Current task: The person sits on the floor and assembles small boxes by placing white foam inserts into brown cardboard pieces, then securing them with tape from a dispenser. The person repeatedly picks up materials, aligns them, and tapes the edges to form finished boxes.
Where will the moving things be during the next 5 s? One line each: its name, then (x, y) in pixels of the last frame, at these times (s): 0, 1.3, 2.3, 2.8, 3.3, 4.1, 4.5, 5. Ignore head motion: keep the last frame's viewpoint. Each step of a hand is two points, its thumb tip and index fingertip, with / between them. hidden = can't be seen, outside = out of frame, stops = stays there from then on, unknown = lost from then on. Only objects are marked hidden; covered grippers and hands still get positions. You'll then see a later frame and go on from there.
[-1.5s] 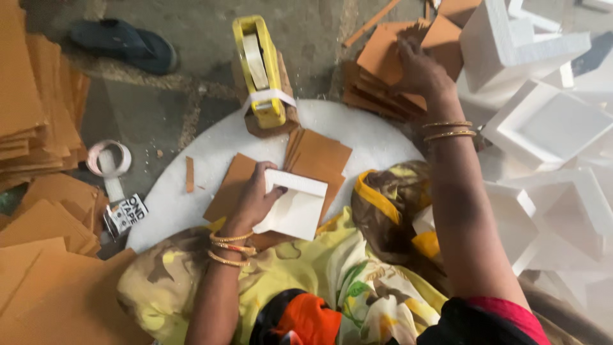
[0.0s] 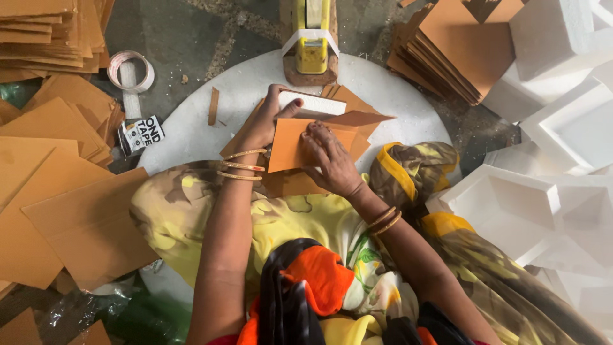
white foam corner insert: (308, 103) (304, 99) (304, 99) (309, 96) (311, 92) (311, 87) (321, 72) (338, 113)
notched brown cardboard liner: (311, 139) (314, 132) (317, 136) (318, 135) (319, 134) (319, 126) (330, 113) (333, 142)
left hand: (305, 100)/(292, 88) (308, 107)/(284, 87) (306, 109)/(285, 90) (307, 106)/(286, 90) (313, 101)/(288, 85) (302, 98)/(288, 79) (314, 84)/(296, 66) (324, 126)/(312, 101)
right hand: (304, 170)/(305, 136) (288, 168)/(293, 125) (371, 88)/(373, 75) (324, 29)/(327, 33) (325, 102)/(324, 107) (348, 66)/(356, 35) (337, 41)/(343, 12) (347, 96)/(347, 62)

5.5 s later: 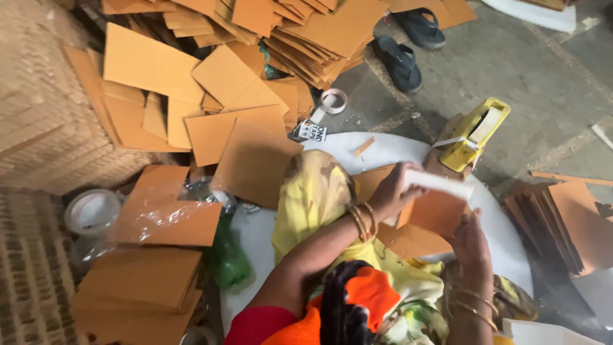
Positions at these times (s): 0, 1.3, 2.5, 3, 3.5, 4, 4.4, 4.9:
white foam corner insert: (433, 184) (425, 185) (434, 178) (432, 182) (432, 177) (423, 223) (428, 178) (417, 181)
notched brown cardboard liner: (433, 213) (410, 210) (416, 204) (419, 209) (421, 203) (409, 235) (419, 203) (403, 206)
brown cardboard outer cover: hidden hidden hidden hidden hidden (434, 219) (425, 169) hidden
left hand: (421, 193)/(414, 172) (420, 191)/(420, 175) (429, 186)/(427, 169) (428, 184)/(428, 169) (421, 181)/(426, 167) (409, 214)/(426, 203) (411, 180)/(412, 165) (413, 193)/(417, 159)
right hand: (456, 214)/(455, 203) (430, 199)/(440, 187) (431, 198)/(428, 199) (430, 204)/(443, 216) (451, 164)/(470, 153) (432, 218)/(458, 197) (453, 210)/(438, 209) (422, 196)/(434, 184)

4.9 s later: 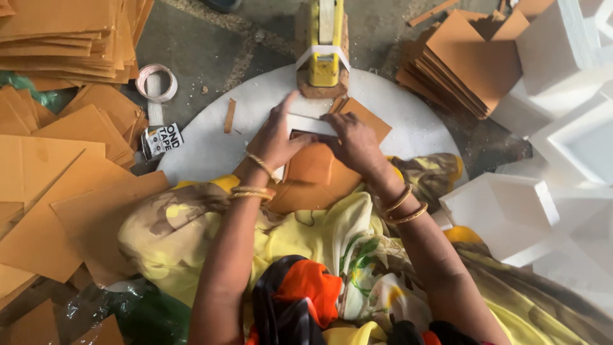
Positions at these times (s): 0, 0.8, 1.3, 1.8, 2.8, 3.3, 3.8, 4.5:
white foam corner insert: (308, 126) (319, 111) (325, 106) (322, 106) (321, 117) (315, 142) hidden hidden
notched brown cardboard liner: (310, 161) (320, 152) (325, 144) (325, 142) (326, 148) (306, 158) hidden hidden
brown cardboard outer cover: hidden hidden hidden hidden (320, 102) (335, 119) (320, 130) (337, 133)
left hand: (312, 140)/(293, 100) (320, 121)/(307, 102) (318, 118)/(311, 97) (318, 119)/(310, 97) (305, 135)/(293, 116) (299, 123)/(293, 113) (299, 130)/(288, 117) (320, 119)/(316, 106)
right hand: (322, 140)/(325, 118) (333, 128)/(334, 129) (331, 120)/(340, 130) (339, 86)/(350, 56) (360, 124)/(350, 112) (342, 161)/(335, 119) (312, 162)/(319, 131) (339, 124)/(334, 118)

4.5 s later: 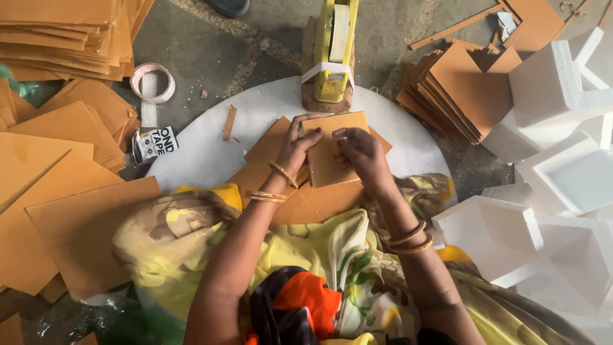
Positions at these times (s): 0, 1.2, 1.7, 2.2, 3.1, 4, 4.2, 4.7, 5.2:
brown cardboard outer cover: (337, 149) (341, 146) (351, 168) (358, 174) (329, 173) hidden hidden hidden hidden
white foam corner insert: (554, 81) (554, 81) (554, 81) (554, 81) (554, 81) (554, 81) (550, 82) (582, 79) (353, 136)
brown cardboard outer cover: (305, 196) (305, 196) (305, 196) (305, 196) (305, 196) (305, 196) (305, 196) (305, 196) (303, 177)
left hand: (320, 133)/(316, 119) (332, 144)/(321, 114) (345, 171)/(340, 136) (345, 202)/(351, 164) (282, 171)/(309, 125) (283, 169)/(283, 138) (285, 169)/(284, 138) (280, 162)/(268, 127) (269, 156)/(254, 126)
right hand: (341, 141)/(336, 134) (337, 92)/(348, 62) (348, 120)/(357, 75) (371, 140)/(396, 100) (359, 171)/(355, 163) (595, 0)/outside (515, 82)/(581, 49) (546, 116)/(588, 93) (326, 179)/(351, 152)

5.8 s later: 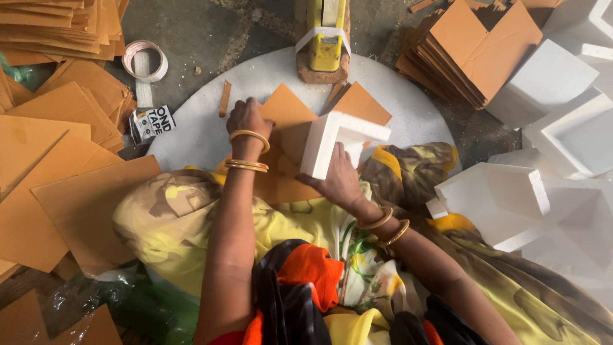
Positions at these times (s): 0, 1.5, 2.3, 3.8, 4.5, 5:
white foam corner insert: (337, 144) (323, 132) (313, 127) (314, 126) (298, 148) (324, 98)
brown cardboard outer cover: (292, 144) (338, 146) (332, 97) (331, 95) hidden hidden
notched brown cardboard liner: (484, 48) (484, 48) (484, 48) (386, 95) (332, 108) (326, 126)
left hand: (270, 120)/(257, 108) (295, 131)/(292, 104) (308, 111)/(298, 84) (310, 110)/(299, 84) (310, 104)/(303, 79) (317, 100)/(301, 82)
right hand: (297, 178)/(326, 143) (361, 106)/(370, 105) (342, 102)/(346, 71) (370, 121)/(407, 74) (324, 160)/(355, 97) (297, 161)/(305, 126)

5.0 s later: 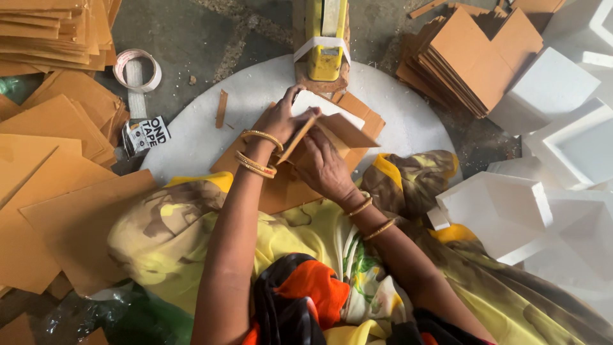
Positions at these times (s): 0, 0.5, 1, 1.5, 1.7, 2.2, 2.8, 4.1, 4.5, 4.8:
white foam corner insert: (324, 107) (317, 105) (311, 100) (309, 98) (307, 98) (308, 94) (311, 95) (313, 141) (317, 138) (307, 117)
brown cardboard outer cover: hidden hidden hidden hidden hidden hidden hidden (314, 120) (320, 119) (320, 99)
notched brown cardboard liner: (326, 134) (315, 135) (312, 131) (315, 130) (317, 132) (318, 132) (318, 131) (324, 160) (325, 157) (320, 142)
left hand: (316, 109)/(300, 90) (314, 110)/(295, 86) (307, 118)/(290, 87) (306, 109)/(289, 88) (306, 110)/(290, 90) (309, 107)/(291, 87) (309, 110)/(293, 88) (307, 147)/(297, 124) (309, 146)/(299, 122) (299, 131)/(286, 104)
right hand: (296, 170)/(305, 135) (298, 166)/(301, 124) (295, 155)/(301, 118) (301, 149)/(303, 123) (344, 91)/(343, 92) (335, 99)/(333, 102) (326, 109)/(339, 115) (332, 122)/(348, 81) (335, 104)/(341, 83) (366, 103)/(352, 89)

